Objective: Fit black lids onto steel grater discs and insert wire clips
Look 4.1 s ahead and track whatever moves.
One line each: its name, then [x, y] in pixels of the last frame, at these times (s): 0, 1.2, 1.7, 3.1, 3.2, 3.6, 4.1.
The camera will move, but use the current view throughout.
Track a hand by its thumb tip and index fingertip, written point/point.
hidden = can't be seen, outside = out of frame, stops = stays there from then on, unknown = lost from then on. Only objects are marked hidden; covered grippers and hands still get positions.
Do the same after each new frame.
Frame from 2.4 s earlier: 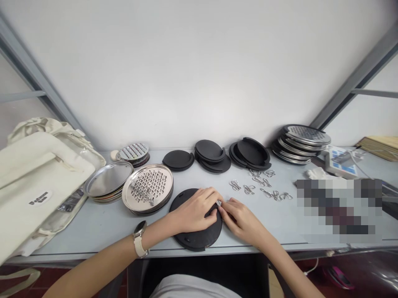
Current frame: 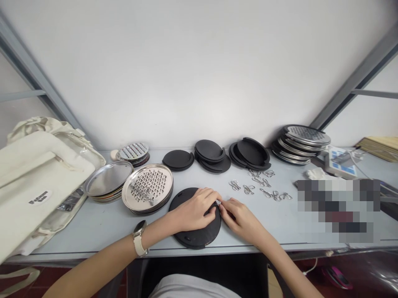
left hand: [214, 208]/[223, 207] [214, 209]/[225, 207] [214, 208]/[226, 208] [216, 200]/[219, 203] [215, 199]/[219, 201] [216, 198]/[220, 200] [216, 205]/[212, 201]

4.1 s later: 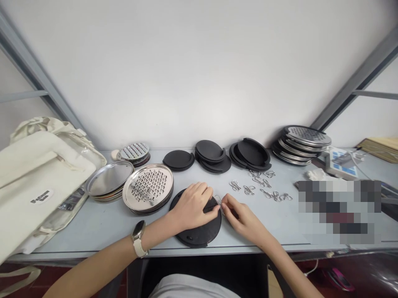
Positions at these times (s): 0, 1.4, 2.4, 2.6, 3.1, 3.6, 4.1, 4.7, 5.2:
left hand: [216, 205]/[212, 201] [215, 210]/[216, 206] [216, 210]/[216, 208] [216, 210]/[215, 209] [216, 210]/[212, 210] [216, 210]/[211, 211] [214, 208]/[217, 204] [215, 213]/[213, 209] [215, 212]/[219, 208]

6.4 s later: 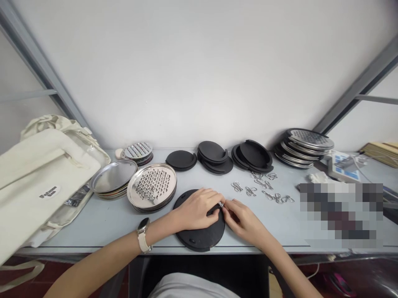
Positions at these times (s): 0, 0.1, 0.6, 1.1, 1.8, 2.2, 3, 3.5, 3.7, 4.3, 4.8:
round black lid on steel grater disc: [198, 220] [198, 220] [198, 219] [198, 218] [197, 219] [198, 219] [200, 216] [197, 208] [196, 206] [196, 206] [196, 209]
left hand: [217, 210]/[223, 209] [216, 209]/[222, 209] [215, 207]/[222, 207] [213, 206]/[219, 199] [217, 208]/[223, 202] [217, 208]/[222, 206] [216, 205]/[226, 200] [215, 205]/[220, 197] [216, 204]/[217, 196] [212, 200]/[218, 194] [212, 200]/[219, 194]

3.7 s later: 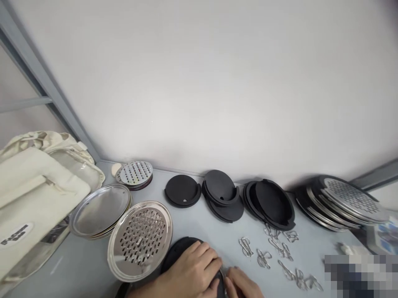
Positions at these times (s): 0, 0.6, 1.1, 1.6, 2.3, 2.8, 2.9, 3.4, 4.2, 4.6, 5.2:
round black lid on steel grater disc: [193, 276] [193, 281] [191, 289] [191, 294] [193, 290] stops
left hand: [218, 279]/[221, 267] [214, 276]/[223, 268] [214, 276]/[224, 270] [215, 278]/[223, 272] [219, 275]/[221, 269] [219, 277]/[222, 269] [219, 277]/[222, 269] [221, 277]/[223, 268] [219, 281]/[227, 275] [220, 281]/[230, 272] [220, 280]/[227, 276]

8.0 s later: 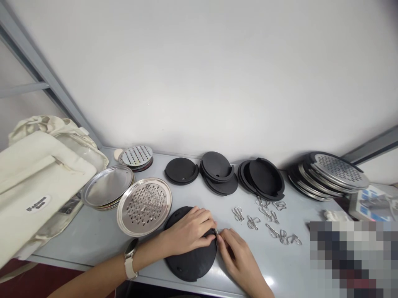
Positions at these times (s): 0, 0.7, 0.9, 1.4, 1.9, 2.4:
left hand: [214, 238]/[216, 232] [214, 238]/[216, 231] [214, 238]/[216, 231] [213, 238]/[216, 231] [181, 265]/[188, 244] [171, 268]/[183, 248]
right hand: [219, 238]/[224, 251] [219, 238]/[223, 251] [220, 238]/[223, 251] [219, 236]/[221, 248] [217, 235]/[219, 246] [221, 239]/[217, 243]

